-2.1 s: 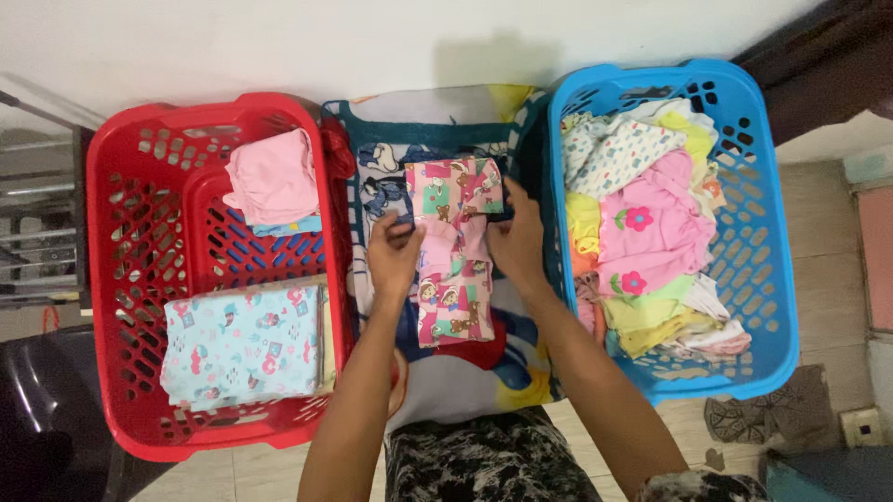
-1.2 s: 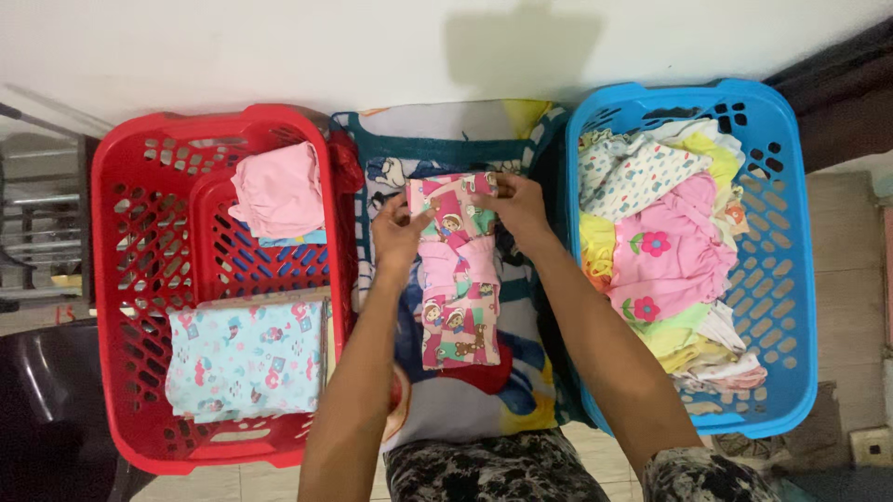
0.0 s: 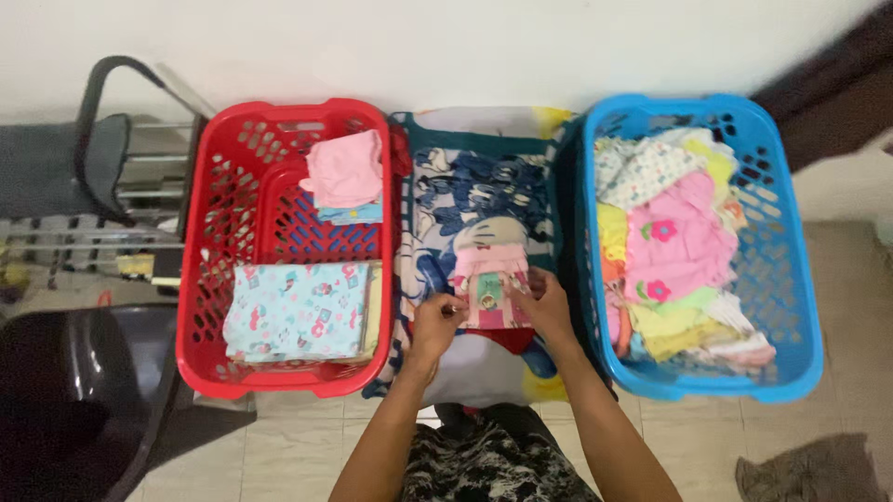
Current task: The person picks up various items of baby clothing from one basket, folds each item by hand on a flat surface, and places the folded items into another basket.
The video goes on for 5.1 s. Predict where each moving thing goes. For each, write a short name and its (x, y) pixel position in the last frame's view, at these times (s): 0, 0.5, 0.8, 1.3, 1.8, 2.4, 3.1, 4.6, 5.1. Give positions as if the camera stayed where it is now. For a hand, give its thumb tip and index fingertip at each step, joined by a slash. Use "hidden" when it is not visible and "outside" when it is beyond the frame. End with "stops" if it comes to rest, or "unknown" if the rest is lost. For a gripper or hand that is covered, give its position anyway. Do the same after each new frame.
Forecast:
pink cartoon-print baby garment: (491, 286) (421, 243) (348, 223) (320, 159) (336, 160) (352, 147) stops
white patterned baby shirt: (647, 170) (647, 170) (647, 170) (647, 170) (647, 170) (647, 170) (647, 170) (652, 208) (709, 231)
left hand: (467, 312)/(465, 306) (366, 261)/(409, 240) (299, 248)/(336, 224) (310, 179)/(314, 170) (333, 174)/(329, 172) (380, 242)/(370, 223) (690, 344)/(694, 312) (601, 261)/(598, 263) (691, 247)/(684, 211)
right hand: (510, 288)/(530, 268) (435, 273)/(434, 246) (379, 230)/(408, 193) (326, 140)/(347, 124) (329, 165)/(339, 132) (399, 261)/(415, 230) (721, 389)/(746, 377) (671, 194)/(679, 194) (799, 290)/(776, 267)

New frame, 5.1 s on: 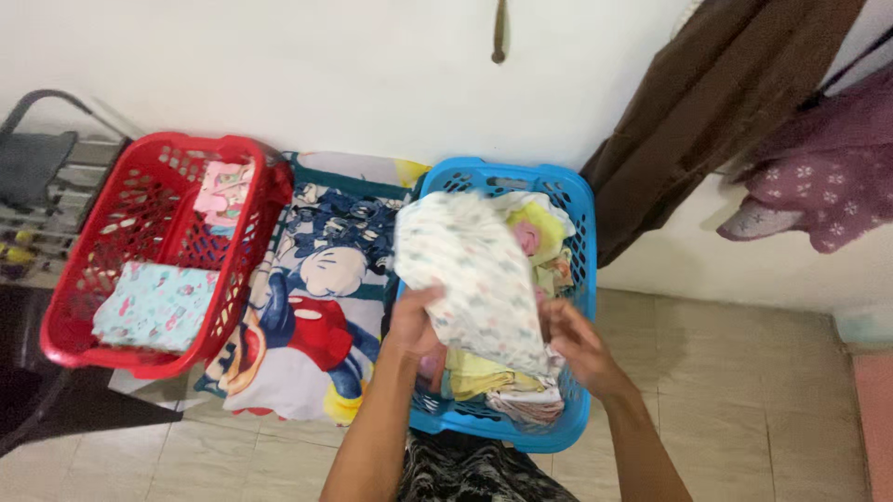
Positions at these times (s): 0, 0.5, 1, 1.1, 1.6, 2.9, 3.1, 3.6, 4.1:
white patterned baby shirt: (472, 279) (476, 302) (314, 277) (262, 270) (235, 267) (331, 241) (335, 256) (333, 261) (342, 282)
left hand: (440, 290)/(457, 259) (458, 341)/(456, 292) (232, 273)/(217, 216) (180, 258)/(155, 193) (182, 255)/(176, 184) (262, 324)/(268, 315) (269, 340)/(274, 333) (300, 308)/(298, 291) (313, 291)/(303, 264)
right hand: (546, 345)/(543, 323) (499, 305)/(497, 262) (369, 254)/(381, 224) (319, 256)/(327, 236) (306, 264)/(311, 250) (387, 331)/(386, 322) (393, 338)/(394, 324) (349, 315)/(356, 302) (332, 231)/(346, 226)

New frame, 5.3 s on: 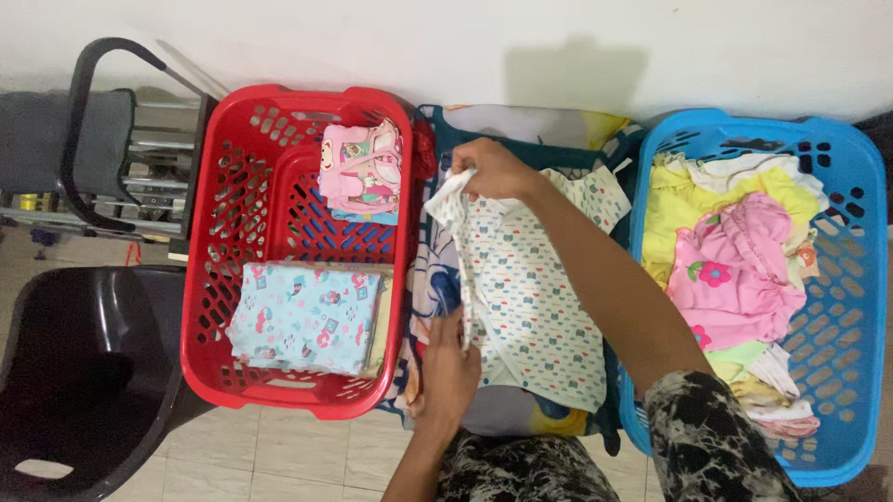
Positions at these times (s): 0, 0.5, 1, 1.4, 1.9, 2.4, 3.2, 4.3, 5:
white patterned baby shirt: (530, 290) (532, 285) (528, 280) (533, 274) (532, 283) (522, 275) (505, 266) (511, 274) (512, 241)
left hand: (469, 346)/(459, 305) (503, 347)/(495, 304) (513, 326)/(490, 285) (533, 300)/(510, 259) (545, 274)/(521, 223) (495, 274)/(482, 242) (489, 196)/(484, 166) (464, 352)/(488, 340) (480, 278)/(475, 271)
right hand: (467, 192)/(463, 181) (503, 188)/(506, 170) (524, 191)/(528, 162) (575, 212)/(582, 169) (545, 200)/(558, 177) (539, 269)/(556, 239) (502, 352)/(505, 324) (560, 379)/(531, 346) (545, 279)/(552, 266)

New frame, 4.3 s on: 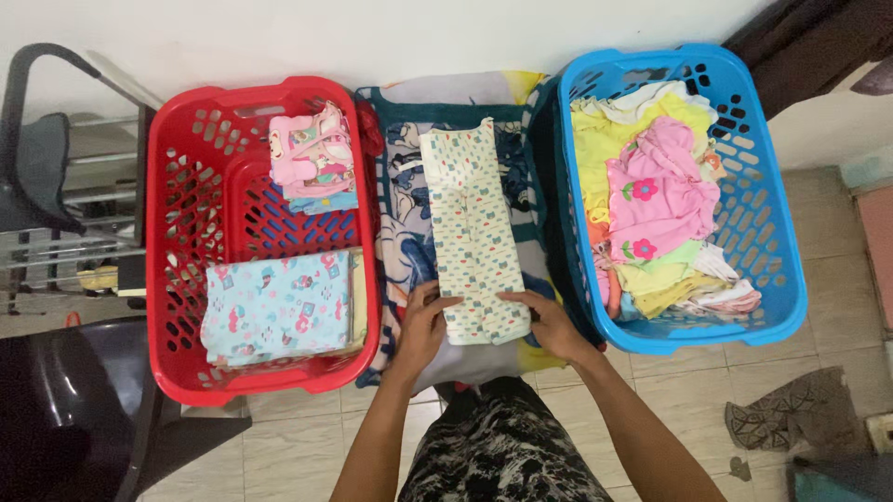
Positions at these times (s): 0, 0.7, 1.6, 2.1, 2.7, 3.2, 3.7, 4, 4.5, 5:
white patterned baby shirt: (472, 234) (469, 208) (464, 207) (460, 198) (456, 170) (459, 173) (453, 165) (323, 149) (284, 142) (286, 146)
left hand: (439, 316)/(459, 298) (444, 247)/(439, 242) (454, 235)/(452, 227) (447, 229)/(441, 221) (427, 176)/(422, 171) (431, 158)/(424, 170) (435, 173)/(423, 180) (301, 164)/(285, 172) (273, 138)/(268, 155) (274, 142)/(267, 156)
right hand: (532, 327)/(500, 299) (504, 238)/(509, 227) (473, 238)/(477, 215) (483, 281)/(470, 257) (464, 137)/(460, 128) (474, 155)/(501, 136) (477, 172)/(482, 127) (353, 162)/(354, 108) (267, 142)/(272, 111) (275, 143)/(284, 110)

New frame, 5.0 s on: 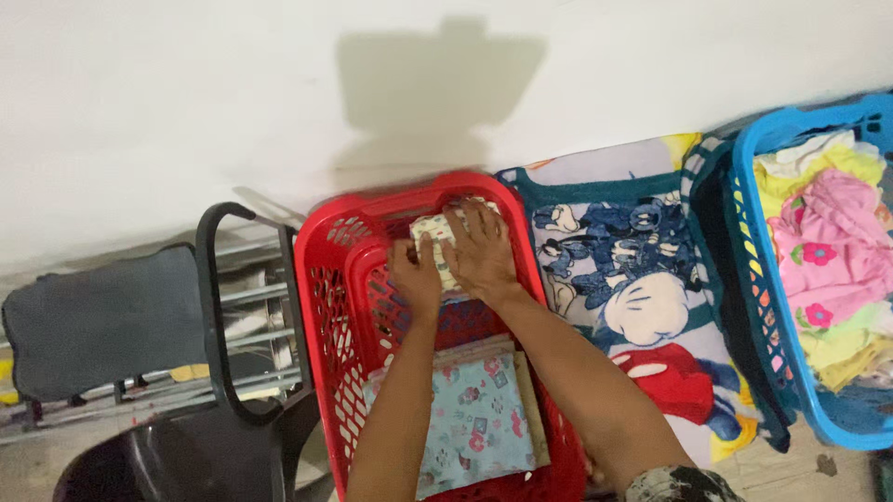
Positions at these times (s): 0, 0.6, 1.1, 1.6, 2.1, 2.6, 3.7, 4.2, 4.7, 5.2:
white patterned baby shirt: (449, 244) (538, 244) stops
pink baby dress with flowers: (834, 251) (834, 251) (834, 251) (834, 251) (834, 251) (810, 250) outside outside (857, 439) (806, 365)
left hand: (426, 236)/(417, 251) (583, 369)/(569, 355) outside outside outside (804, 331)/(785, 316) outside outside (783, 438)/(760, 427) (672, 353)/(681, 320)
right hand: (445, 245)/(450, 209) (657, 397)/(673, 368) outside outside outside (817, 251)/(810, 243) outside outside outside outside

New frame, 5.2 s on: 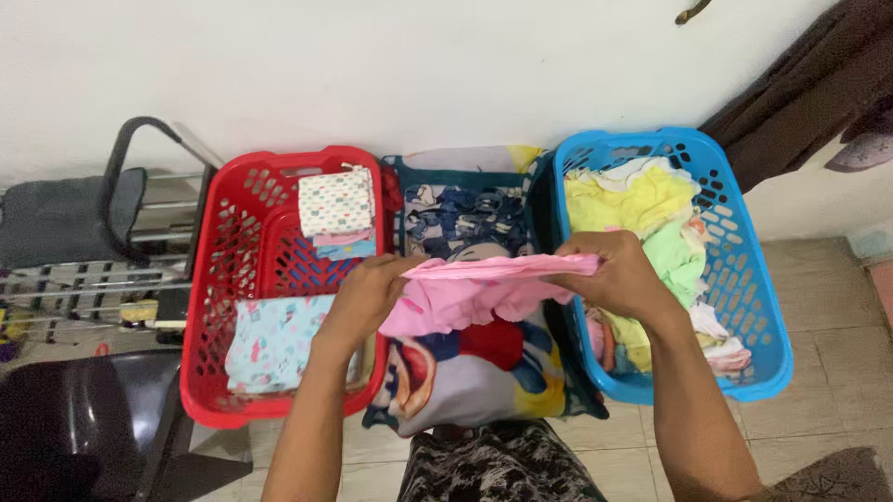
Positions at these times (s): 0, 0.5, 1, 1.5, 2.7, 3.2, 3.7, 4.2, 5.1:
pink baby dress with flowers: (481, 290) (492, 257) (501, 308) (479, 179) (480, 268) (477, 275) (459, 281) (475, 303) (473, 304)
left hand: (408, 285)/(421, 261) (522, 308)/(530, 247) (415, 345)/(416, 326) (349, 195)/(351, 184) (440, 340)/(434, 324) (491, 305)/(479, 270) (502, 330)/(487, 278) (433, 302)/(417, 287) (438, 331)/(422, 303)
right hand: (546, 276)/(558, 269) (529, 277)/(525, 264) (613, 306)/(600, 282) (609, 166)/(597, 147) (534, 327)/(521, 301) (496, 376)/(490, 369) (472, 240)/(474, 206) (478, 318)/(467, 307) (472, 315)/(469, 288)

